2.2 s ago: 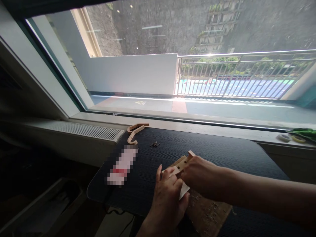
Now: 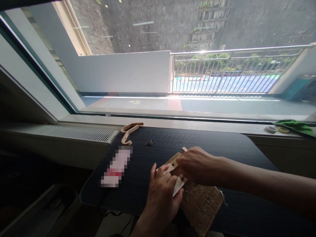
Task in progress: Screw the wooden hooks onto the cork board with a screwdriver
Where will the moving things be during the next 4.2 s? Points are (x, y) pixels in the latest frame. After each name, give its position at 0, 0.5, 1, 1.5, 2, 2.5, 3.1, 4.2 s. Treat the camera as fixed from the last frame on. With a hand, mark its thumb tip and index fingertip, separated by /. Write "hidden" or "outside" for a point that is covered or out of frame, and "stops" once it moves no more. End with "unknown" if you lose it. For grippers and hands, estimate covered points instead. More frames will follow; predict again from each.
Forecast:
cork board with two wooden hooks: (193, 194) (192, 196) (194, 191) (184, 184) (182, 184) (181, 185) (174, 145) (177, 139)
black-handled screwdriver: hidden hidden (193, 156) (202, 170) (192, 174) (188, 177) (188, 147) (191, 148)
left hand: (180, 188)/(182, 183) (180, 189)/(182, 182) (185, 205)/(183, 186) (170, 167)/(170, 154) (169, 181)/(168, 161) (161, 183)/(161, 174) (169, 143)/(164, 139) (176, 145)/(172, 139)
right hand: (184, 171)/(190, 175) (187, 176)/(187, 181) (191, 162)/(191, 161) (199, 172)/(198, 174) (191, 174)/(194, 177) (187, 171)/(193, 177) (189, 147)/(188, 151) (193, 148)/(190, 148)

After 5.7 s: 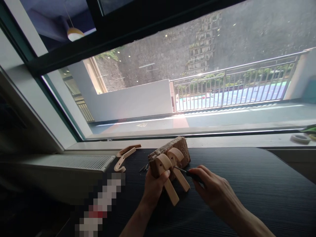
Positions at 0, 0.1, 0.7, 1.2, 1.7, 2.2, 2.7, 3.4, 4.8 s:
black-handled screwdriver: (189, 173) (190, 173) (188, 175) (189, 177) (189, 175) (191, 177) (194, 174) (189, 182) (190, 174)
left hand: (170, 171)/(164, 164) (170, 171)/(165, 163) (170, 171)/(165, 164) (170, 170)/(165, 163) (170, 172)/(164, 164) (173, 176)/(167, 167) (161, 166)/(161, 161) (162, 167)/(162, 161) (165, 168)/(163, 163)
right hand: (195, 180)/(189, 172) (195, 179)/(189, 174) (193, 181)/(188, 178) (192, 181)/(188, 171) (192, 175)/(188, 176) (191, 176)/(188, 181) (191, 178)/(193, 181) (186, 186)/(190, 189) (194, 179)/(191, 173)

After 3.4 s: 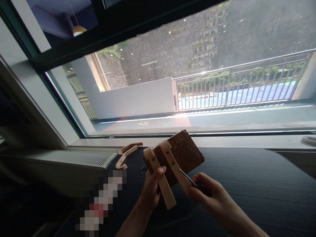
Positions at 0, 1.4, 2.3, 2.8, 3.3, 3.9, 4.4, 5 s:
black-handled screwdriver: (193, 184) (195, 175) (193, 176) (193, 177) (194, 178) (197, 180) stops
left hand: (165, 166)/(165, 161) (167, 168)/(165, 162) (169, 171)/(164, 162) (170, 172)/(164, 163) (171, 173)/(165, 164) (173, 174)/(169, 167) (174, 175)/(168, 165) (176, 177)/(169, 165)
right hand: (190, 187)/(194, 190) (199, 181)/(195, 174) (196, 180)/(193, 177) (198, 181)/(193, 179) (198, 183)/(195, 182) (199, 184)/(193, 176) (196, 180)/(194, 178) (195, 178)/(194, 180)

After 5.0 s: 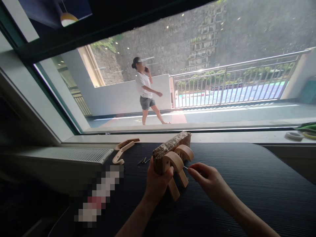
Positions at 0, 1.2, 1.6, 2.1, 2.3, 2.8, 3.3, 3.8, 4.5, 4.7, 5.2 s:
black-handled screwdriver: (191, 170) (188, 164) (198, 161) (191, 166) (191, 166) (188, 168) (186, 168) (187, 165) (187, 167) stops
left hand: (172, 169)/(165, 158) (166, 163)/(161, 157) (163, 161)/(162, 158) (166, 162)/(165, 159) (166, 163)/(165, 159) (166, 163)/(163, 158) (166, 163)/(161, 157) (164, 162)/(160, 156) (165, 163)/(160, 156) (166, 163)/(160, 156) (167, 165)/(162, 157)
right hand: (189, 169)/(188, 171) (195, 170)/(190, 163) (203, 163)/(202, 160) (199, 171)/(197, 166) (197, 171)/(195, 166) (193, 175)/(190, 169) (192, 175)/(186, 169) (194, 172)/(189, 165) (192, 172)/(190, 171) (190, 170)/(190, 177) (192, 173)/(189, 170)

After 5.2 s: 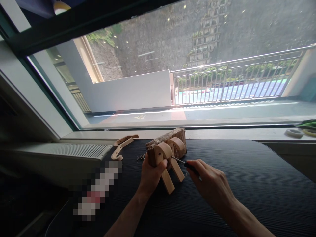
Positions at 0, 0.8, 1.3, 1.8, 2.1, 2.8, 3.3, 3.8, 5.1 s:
cork board with two wooden hooks: (166, 151) (169, 152) (170, 152) (170, 153) (173, 154) (180, 165) (190, 175) (191, 175) (195, 177)
black-handled screwdriver: (187, 165) (189, 167) (187, 167) (188, 168) (192, 163) (209, 154) (209, 154) (214, 157) (210, 156)
left hand: (166, 161)/(160, 153) (167, 162)/(161, 154) (169, 162)/(163, 154) (170, 163)/(164, 155) (166, 159)/(165, 155) (166, 159)/(162, 153) (169, 178)/(173, 164) (177, 174)/(177, 163) (136, 151)/(138, 151)
right hand: (190, 169)/(187, 167) (187, 169)/(186, 167) (188, 171)/(184, 169) (189, 171)/(185, 167) (193, 160)/(191, 171) (205, 155)/(205, 151) (205, 155)/(203, 155) (215, 157)/(207, 159) (207, 158)/(204, 159)

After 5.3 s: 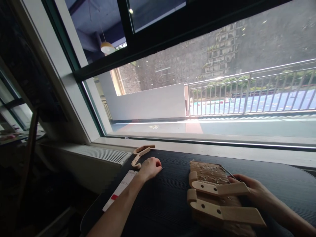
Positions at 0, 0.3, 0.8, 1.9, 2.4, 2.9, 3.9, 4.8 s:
black-handled screwdriver: (232, 176) (233, 176) (234, 177) (237, 177) (236, 177) (236, 178) (240, 143) (204, 175)
left hand: (160, 167)/(161, 168) (164, 169)/(164, 170) (198, 170)/(199, 172) (207, 186)/(210, 185) (211, 186)/(213, 190) (207, 183)/(208, 189) (209, 175)/(207, 172) (199, 187)/(202, 174)
right hand: (229, 178)/(225, 181) (230, 178)/(225, 181) (230, 178)/(227, 181) (235, 181)/(231, 177) (234, 181)/(231, 178) (234, 182)/(229, 178) (244, 155)/(237, 145) (199, 181)/(197, 180)

